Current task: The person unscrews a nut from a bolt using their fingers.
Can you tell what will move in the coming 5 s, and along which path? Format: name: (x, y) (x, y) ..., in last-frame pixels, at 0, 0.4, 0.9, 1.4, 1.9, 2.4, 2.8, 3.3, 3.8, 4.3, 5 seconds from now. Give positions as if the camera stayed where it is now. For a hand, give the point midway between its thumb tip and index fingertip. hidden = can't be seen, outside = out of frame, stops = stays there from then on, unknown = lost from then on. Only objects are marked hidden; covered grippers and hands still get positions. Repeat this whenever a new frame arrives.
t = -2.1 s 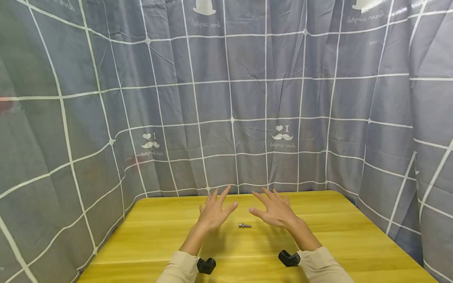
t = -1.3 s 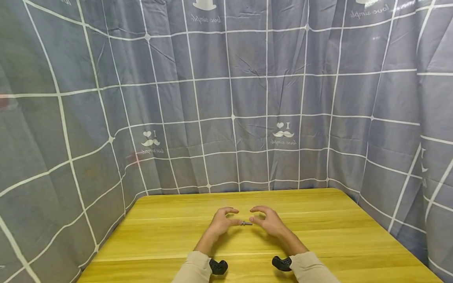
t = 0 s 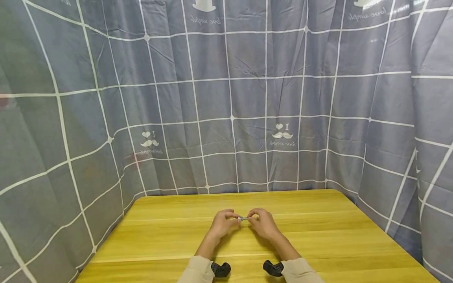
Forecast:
silver metal bolt: (244, 219) (245, 203) (245, 191) (243, 191) (241, 192) (241, 192) (241, 192) (240, 192) (242, 193) stops
small silver hex nut: (242, 219) (243, 203) (243, 191) stops
left hand: (239, 220) (240, 203) (239, 192) stops
right hand: (245, 220) (247, 204) (246, 191) (242, 193) stops

